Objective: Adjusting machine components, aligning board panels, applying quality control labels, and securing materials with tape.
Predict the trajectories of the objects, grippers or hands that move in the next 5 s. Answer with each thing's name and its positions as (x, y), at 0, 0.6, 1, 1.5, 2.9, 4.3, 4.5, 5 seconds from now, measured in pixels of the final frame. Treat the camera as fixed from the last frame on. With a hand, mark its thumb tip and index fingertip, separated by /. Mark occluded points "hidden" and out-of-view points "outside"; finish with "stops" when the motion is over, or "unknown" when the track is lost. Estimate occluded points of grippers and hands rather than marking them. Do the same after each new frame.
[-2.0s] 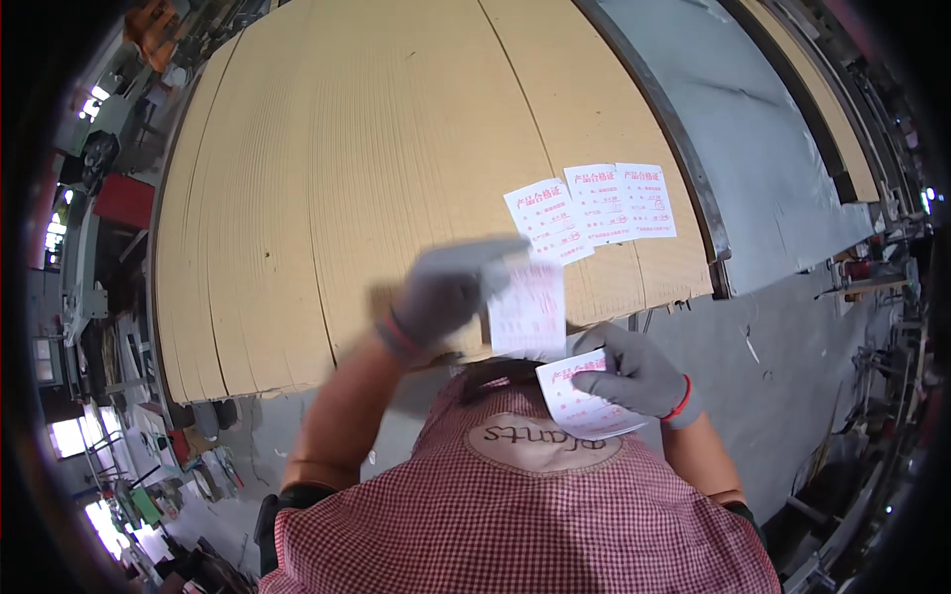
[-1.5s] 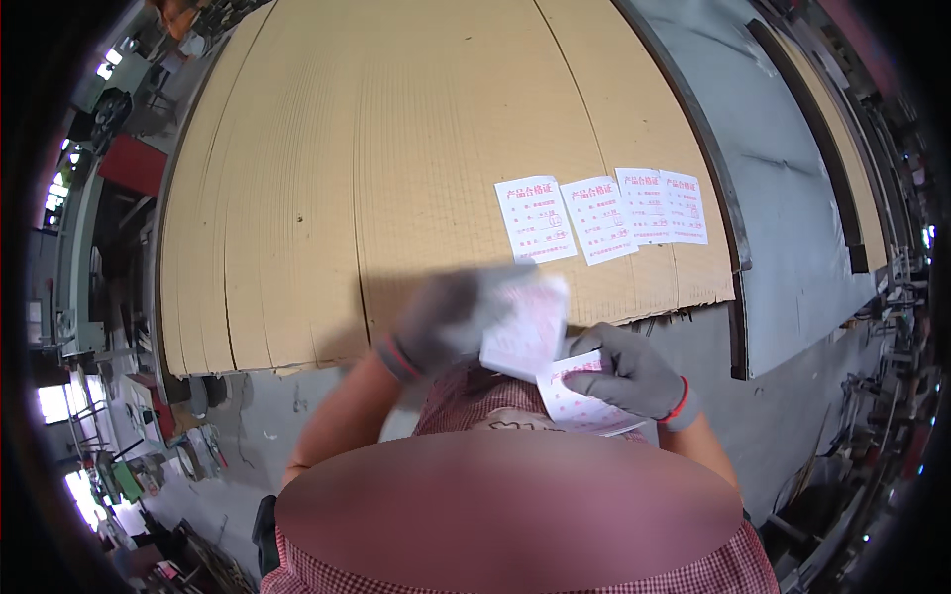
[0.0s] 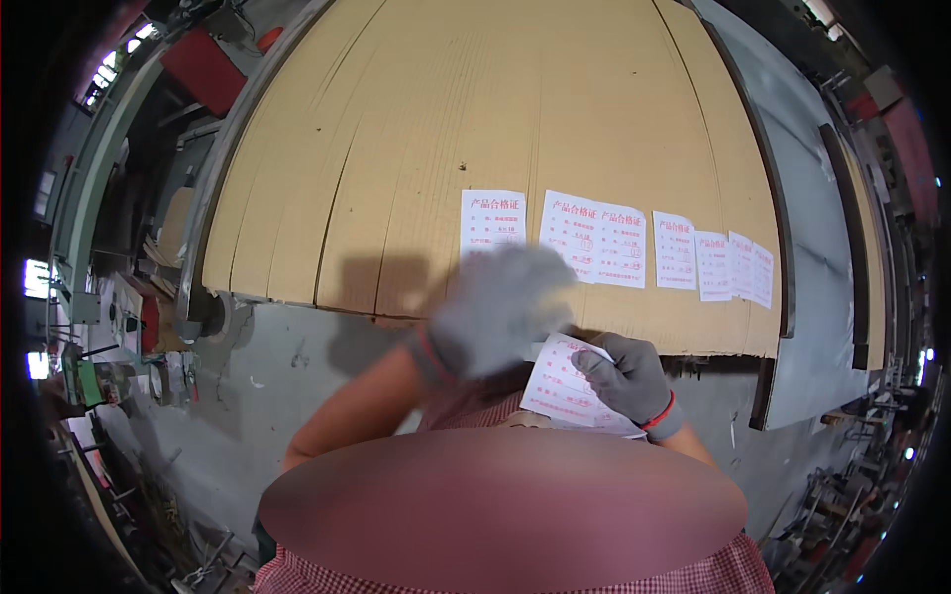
stack of red-printed paper labels: (576, 389) (554, 393) (524, 385) (397, 401) (250, 391) (157, 307) (199, 187) (223, 181)
red-printed paper label: hidden hidden hidden (340, 331) (318, 221) stops
red-printed paper label: hidden hidden hidden hidden (230, 273) (234, 213) stops
left hand: (543, 310)/(554, 274) (474, 280)/(482, 235) (357, 211)/(363, 175) (331, 300)/(357, 264) (214, 255)/(228, 235) (179, 309)/(181, 317) (210, 162)/(222, 154) (220, 244)/(225, 235)
right hand: (581, 361)/(585, 370) (558, 367)/(562, 367) (518, 374)/(518, 357) (371, 354)/(383, 349) (232, 359)/(242, 364) (174, 320)/(187, 304) (294, 417)/(309, 411) outside

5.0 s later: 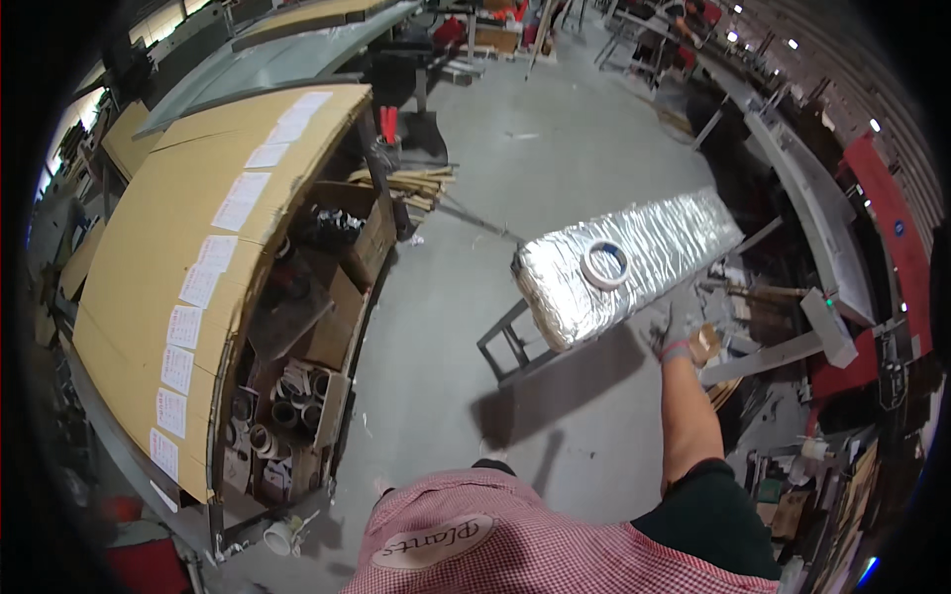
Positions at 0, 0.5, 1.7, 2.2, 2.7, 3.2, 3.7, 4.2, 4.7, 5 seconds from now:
roll of white tape: (605, 264) (605, 264) (274, 522) (190, 494) (211, 509) (304, 526) (306, 533) (287, 536) (272, 538) (302, 501)
bundle of long tan board strips: (116, 401) (116, 401) (116, 401) (116, 401) (121, 428) (148, 473) (148, 487) (148, 487) (163, 491) (152, 487)
foil-wrapped metal stand: (632, 263) (613, 285) (410, 515) (446, 508) stops
red-printed paper label: (163, 453) (163, 453) (163, 453) (163, 453) (162, 454) (222, 495) (217, 508) (217, 508) (218, 514) (228, 514)
left hand: (244, 565)/(239, 560) (476, 453)/(466, 432) (260, 535)/(260, 517) (168, 474)/(166, 462) (174, 486)/(169, 472) (239, 528)/(240, 518) (228, 588)/(234, 587) (281, 514)/(282, 503) (267, 536)/(260, 537) (190, 504)/(209, 506)
right hand: (676, 302)/(662, 311) (660, 305)/(639, 301) (374, 505)/(376, 475) (213, 472)/(223, 456) (210, 481)/(213, 468) (285, 501)/(285, 476) (234, 590)/(232, 570) (227, 473)/(230, 447) (249, 520)/(208, 490) (226, 513)/(217, 489)

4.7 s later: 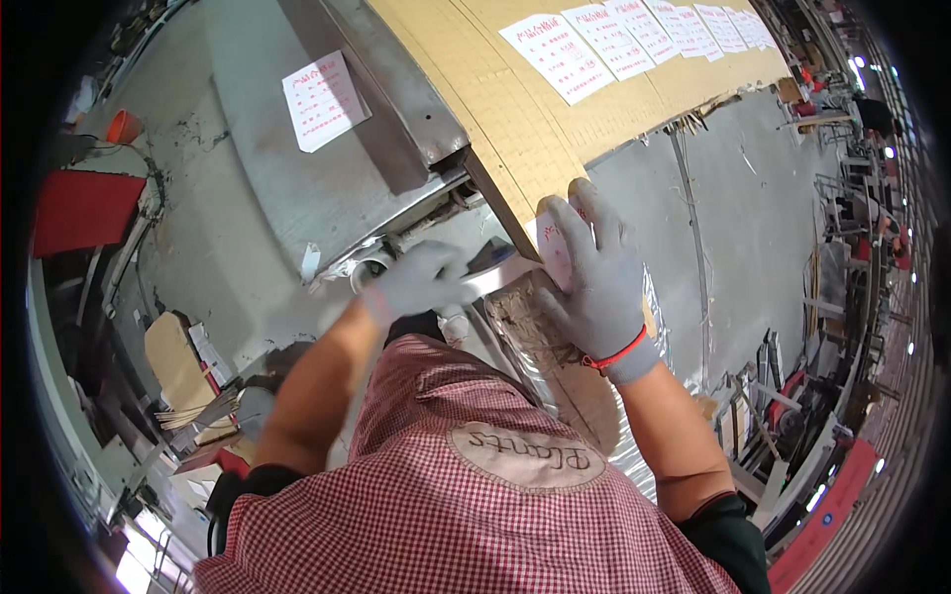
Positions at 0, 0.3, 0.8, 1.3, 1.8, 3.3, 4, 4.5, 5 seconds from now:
roll of white tape: (446, 290) (556, 306) (609, 276) (659, 247) hidden (697, 234) (683, 236) (612, 275) (532, 317)
bundle of long tan board strips: (502, 134) (469, 101) (510, 124) (529, 188) (529, 188) (584, 286) (609, 352) (609, 352) (607, 399)
red-printed paper label: (554, 249) (574, 262) (603, 282) (650, 398) (650, 398) (650, 398) hidden hidden hidden
left hand: (468, 291)/(448, 284) (636, 233)/(596, 240) (571, 282)/(618, 233) (489, 341)/(479, 338) (530, 259)/(538, 234) (524, 289)/(610, 236) (474, 351)/(457, 346) (516, 292)/(525, 266) (619, 242)/(599, 228)
right hand: (546, 277)/(555, 203) (564, 256)/(580, 217) (628, 232)/(637, 235) (660, 291)/(653, 264) (593, 234)/(599, 181) (699, 246)/(700, 246) (660, 264)/(658, 252) (599, 235)/(609, 189) (557, 263)/(562, 236)

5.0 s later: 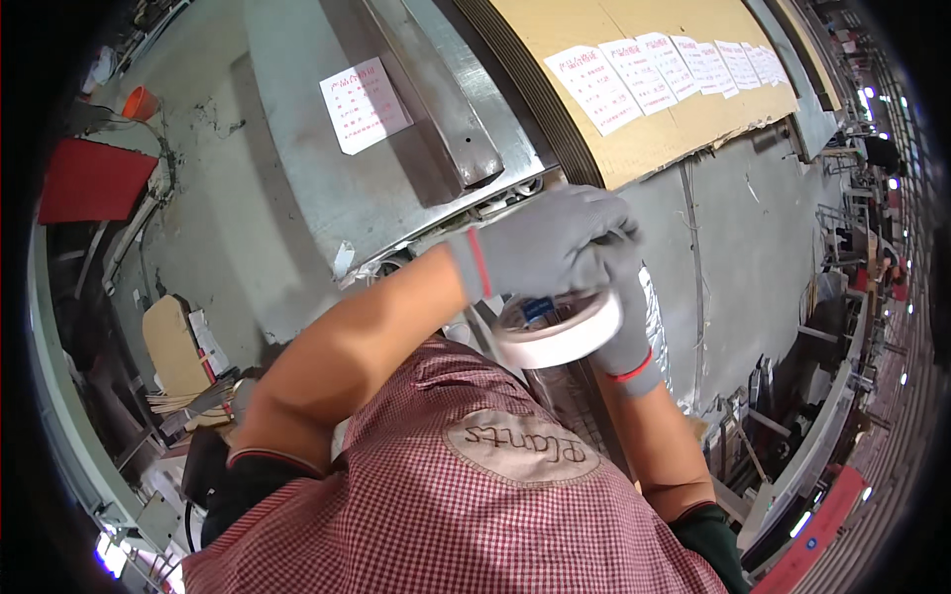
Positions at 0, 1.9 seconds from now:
roll of white tape: (557, 327) (757, 199)
bundle of long tan board strips: (606, 408) (610, 482)
left hand: (633, 267)/(615, 253) (503, 499)/(554, 465)
right hand: (573, 281)/(578, 256) (672, 540)/(681, 515)

